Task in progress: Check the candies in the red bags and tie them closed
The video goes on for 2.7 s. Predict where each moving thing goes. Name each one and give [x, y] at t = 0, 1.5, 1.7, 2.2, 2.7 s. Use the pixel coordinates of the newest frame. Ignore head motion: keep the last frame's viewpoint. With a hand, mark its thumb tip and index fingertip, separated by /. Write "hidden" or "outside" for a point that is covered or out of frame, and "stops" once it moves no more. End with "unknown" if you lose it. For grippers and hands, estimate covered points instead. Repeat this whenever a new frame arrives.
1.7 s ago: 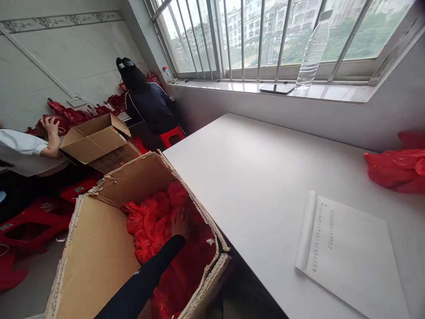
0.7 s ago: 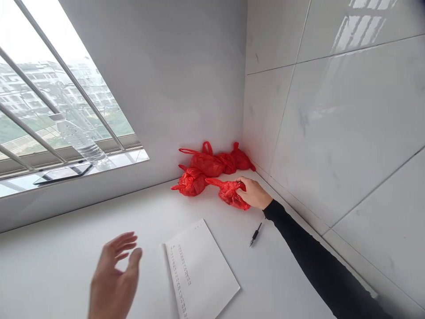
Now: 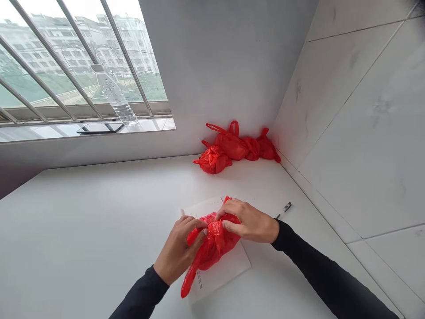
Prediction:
red plastic bag of candies: [211, 241] [210, 223] [212, 225] [210, 234] [218, 230]
left hand: [205, 229]/[208, 235] [175, 209]/[173, 224] [180, 213]/[179, 219] [188, 217]/[182, 236] [196, 221]/[193, 211]
right hand: [225, 223]/[216, 221] [239, 193]/[244, 198] [242, 190]/[246, 176] [232, 231]/[232, 241] [245, 230]/[226, 216]

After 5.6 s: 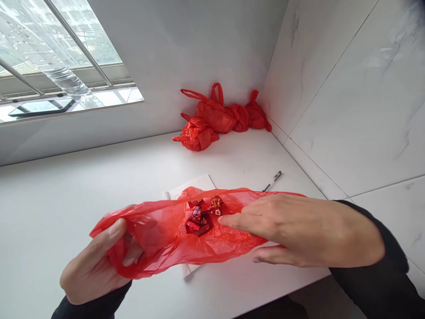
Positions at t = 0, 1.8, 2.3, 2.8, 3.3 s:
red plastic bag of candies: [199, 227] [264, 246] [256, 252] [243, 236] [223, 231]
left hand: [130, 220]/[121, 262] [263, 236]/[252, 190] [247, 211]/[230, 209] [207, 171]/[223, 200] [220, 211]/[214, 197]
right hand: [254, 253]/[225, 231] [265, 203]/[270, 201] [241, 211]/[223, 214] [235, 186]/[230, 181] [214, 231]/[195, 166]

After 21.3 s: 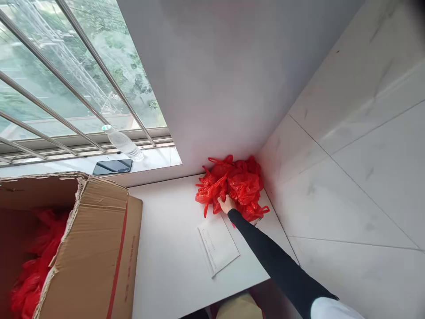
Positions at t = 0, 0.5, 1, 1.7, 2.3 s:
red plastic bag of candies: [216, 194] [208, 255] [204, 267] [203, 276] [203, 282]
right hand: [218, 198]/[221, 195] [215, 248]/[218, 255] [225, 270]/[227, 257] [213, 269]/[214, 260] [222, 273]/[225, 270]

